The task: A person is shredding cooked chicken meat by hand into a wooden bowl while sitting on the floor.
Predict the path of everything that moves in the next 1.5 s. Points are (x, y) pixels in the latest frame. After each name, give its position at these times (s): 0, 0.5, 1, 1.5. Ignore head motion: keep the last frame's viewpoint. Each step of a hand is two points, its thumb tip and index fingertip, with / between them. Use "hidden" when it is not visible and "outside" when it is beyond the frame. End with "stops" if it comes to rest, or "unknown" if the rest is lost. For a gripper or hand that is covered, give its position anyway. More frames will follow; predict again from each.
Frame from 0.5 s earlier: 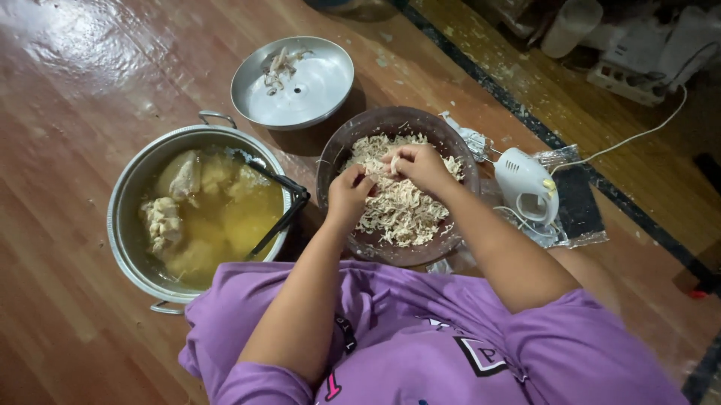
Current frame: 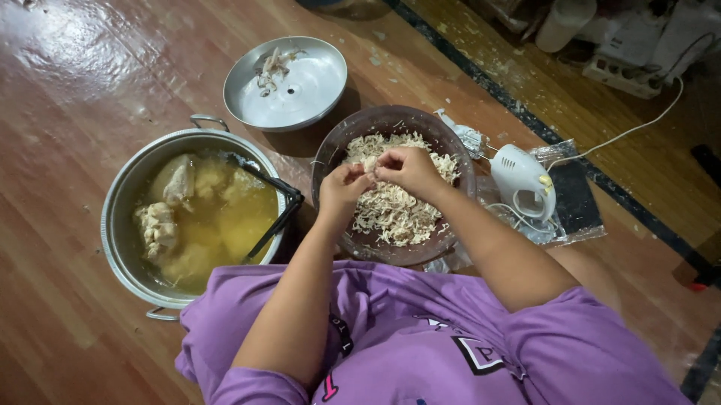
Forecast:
piece of cooked chicken meat: (371, 169) (366, 166) (356, 167) (337, 182)
left hand: (371, 175)/(365, 173) (358, 168)/(359, 165) (356, 178)/(353, 170) (344, 192)/(341, 187)
right hand: (378, 173)/(376, 165) (381, 164)/(377, 158) (383, 155)/(385, 156) (350, 185)/(347, 178)

